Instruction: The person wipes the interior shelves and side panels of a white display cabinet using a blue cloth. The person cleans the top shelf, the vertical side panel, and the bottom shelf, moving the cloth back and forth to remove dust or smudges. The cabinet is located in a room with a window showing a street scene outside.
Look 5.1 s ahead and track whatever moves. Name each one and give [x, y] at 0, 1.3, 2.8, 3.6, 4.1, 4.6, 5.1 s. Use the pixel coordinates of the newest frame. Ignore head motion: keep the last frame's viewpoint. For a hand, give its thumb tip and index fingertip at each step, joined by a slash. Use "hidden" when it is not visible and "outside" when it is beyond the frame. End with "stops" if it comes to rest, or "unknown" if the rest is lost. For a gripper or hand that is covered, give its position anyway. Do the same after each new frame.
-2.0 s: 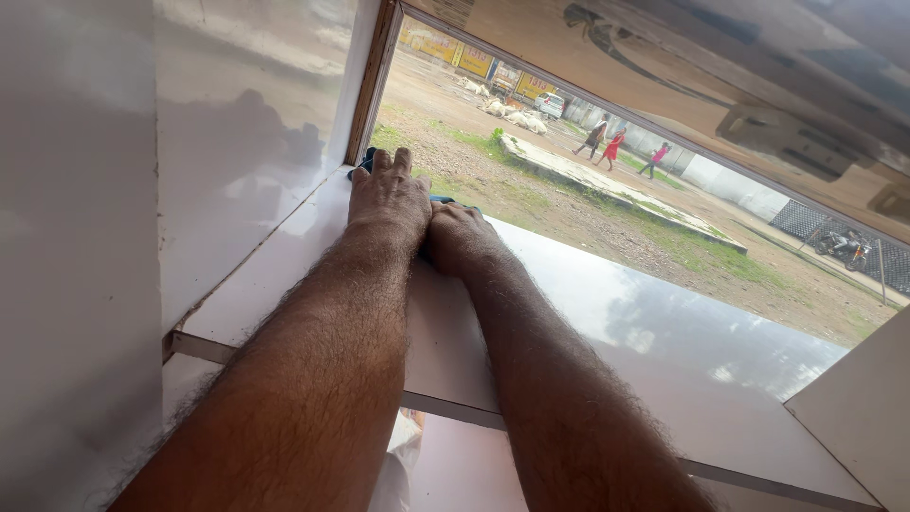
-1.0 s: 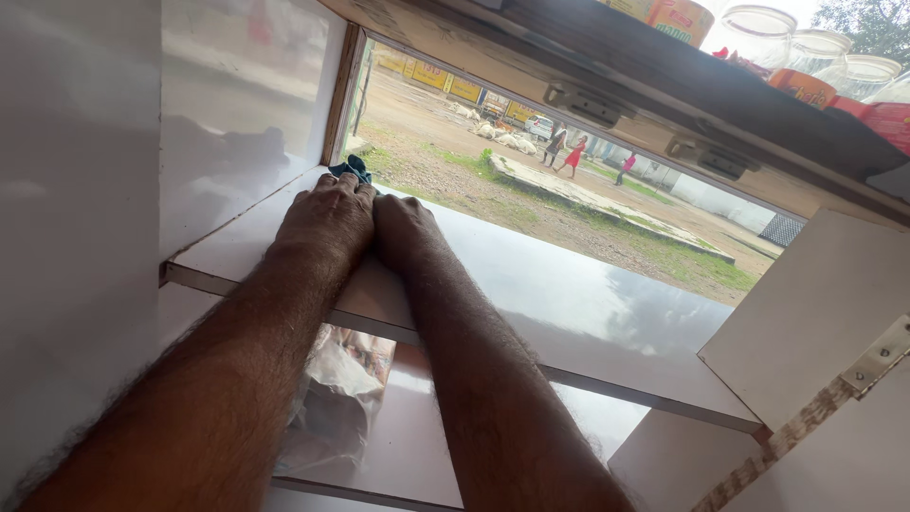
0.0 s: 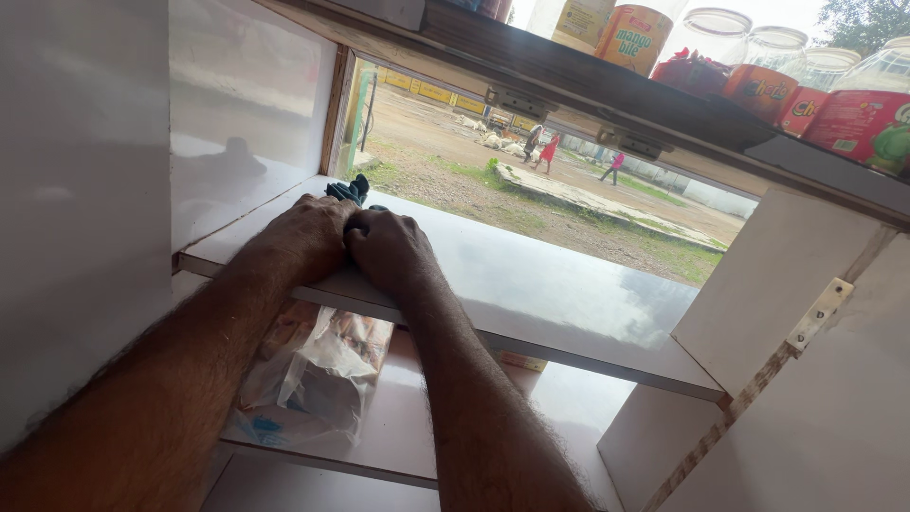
dark blue cloth: [348, 195] [345, 202] [391, 130] [345, 203] [350, 170] [360, 189] [361, 183]
left hand: [349, 239]/[355, 216] [321, 214]/[307, 199] [338, 252]/[327, 227] [325, 243]/[310, 216] [339, 262]/[322, 237] [346, 279]/[327, 245] [344, 277]/[328, 244]
right hand: [351, 230]/[352, 227] [347, 231]/[353, 206] [381, 164]/[362, 130] [321, 244]/[322, 228] [357, 187]/[360, 127] [381, 178]/[372, 128] [385, 170]/[371, 121]

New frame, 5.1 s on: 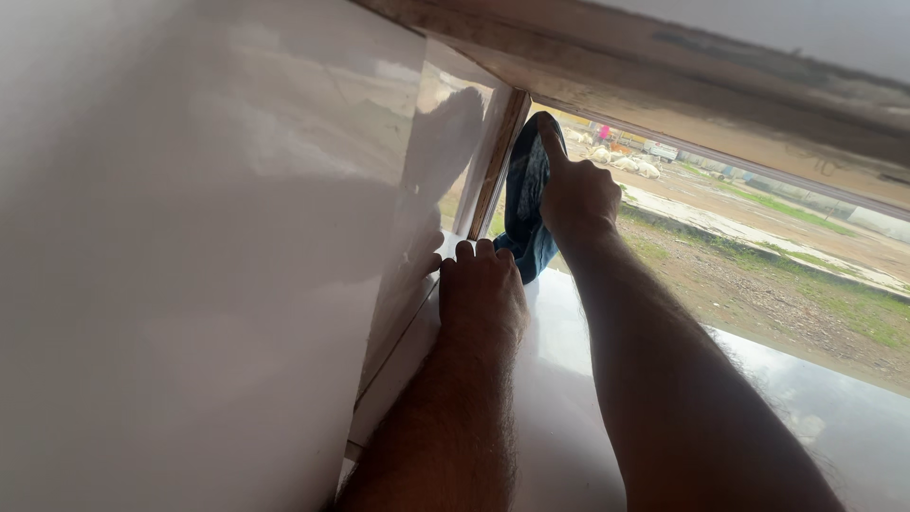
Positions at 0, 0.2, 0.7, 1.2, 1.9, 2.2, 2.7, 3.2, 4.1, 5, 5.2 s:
dark blue cloth: [528, 196] [529, 200] [541, 200] [524, 228] [497, 183] [510, 263] hidden hidden [847, 385] [617, 277] [424, 253]
left hand: [513, 315]/[493, 271] [513, 314]/[495, 270] [506, 312]/[487, 265] [499, 294]/[486, 263] [482, 289]/[466, 240] [493, 233]/[479, 202] [488, 232]/[474, 215] [513, 367]/[492, 316] [608, 349]/[547, 285] [596, 287]/[518, 244] [565, 258]/[502, 233]
right hand: [560, 181]/[549, 121] [560, 192]/[549, 118] [544, 206]/[603, 134] [562, 222]/[550, 161] [527, 203]/[517, 124] [492, 245]/[478, 203] [444, 267]/[447, 250] [451, 358]/[435, 324] [752, 346]/[822, 373] [605, 262]/[608, 300] [470, 336]/[469, 288]

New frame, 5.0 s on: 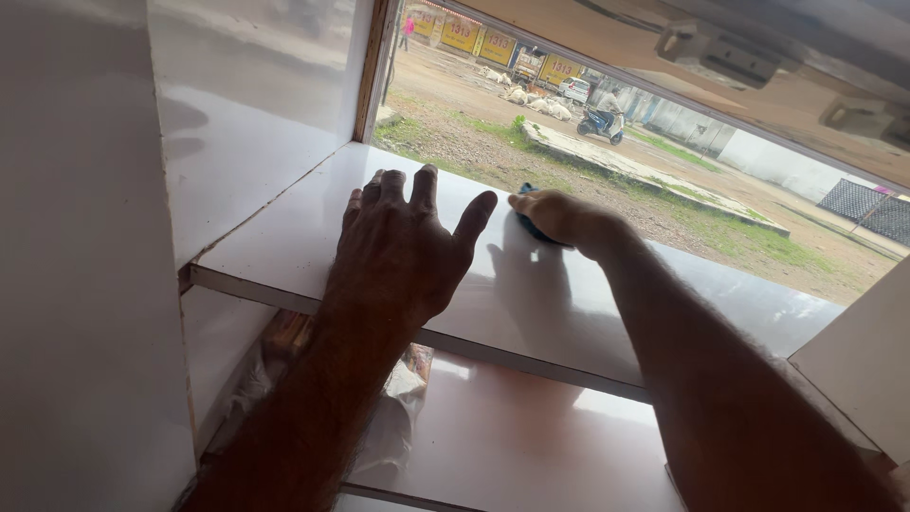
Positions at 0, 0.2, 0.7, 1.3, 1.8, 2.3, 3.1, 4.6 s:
dark blue cloth: [532, 213] [320, 187] [322, 200] [486, 253] [668, 312] outside outside outside
left hand: [485, 199]/[415, 169] [448, 167]/[393, 155] [448, 205]/[410, 201] [468, 294]/[486, 233] [674, 421]/[590, 288] [663, 431]/[570, 302] [651, 434]/[553, 303] [677, 435]/[581, 296]
right hand: [519, 200]/[525, 238] [377, 269]/[376, 224] [365, 271]/[374, 238] [419, 291]/[424, 274] [703, 367]/[690, 332] outside outside outside

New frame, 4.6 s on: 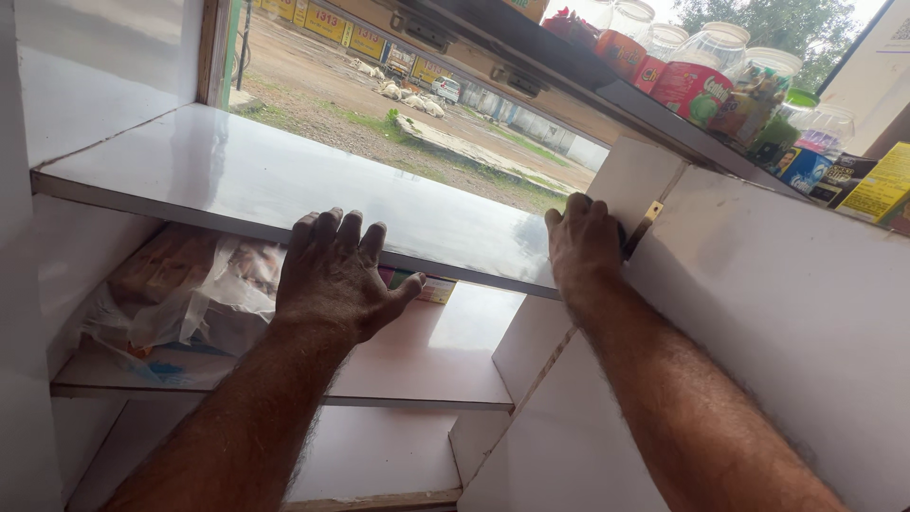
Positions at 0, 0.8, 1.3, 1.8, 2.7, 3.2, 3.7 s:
dark blue cloth: [614, 235] [604, 190] [392, 227] [335, 186] [344, 199] [422, 226] [227, 122]
left hand: [419, 276]/[375, 214] [415, 278]/[371, 220] [342, 212]/[301, 169] [320, 209]/[275, 164] [358, 230]/[292, 184] [307, 203]/[270, 173] [248, 95]/[210, 90]
right hand: [570, 249]/[568, 216] [578, 257]/[574, 219] [383, 244]/[397, 229] [356, 209]/[352, 197] [373, 226]/[369, 207] [434, 241]/[431, 231] [199, 139]/[215, 127]

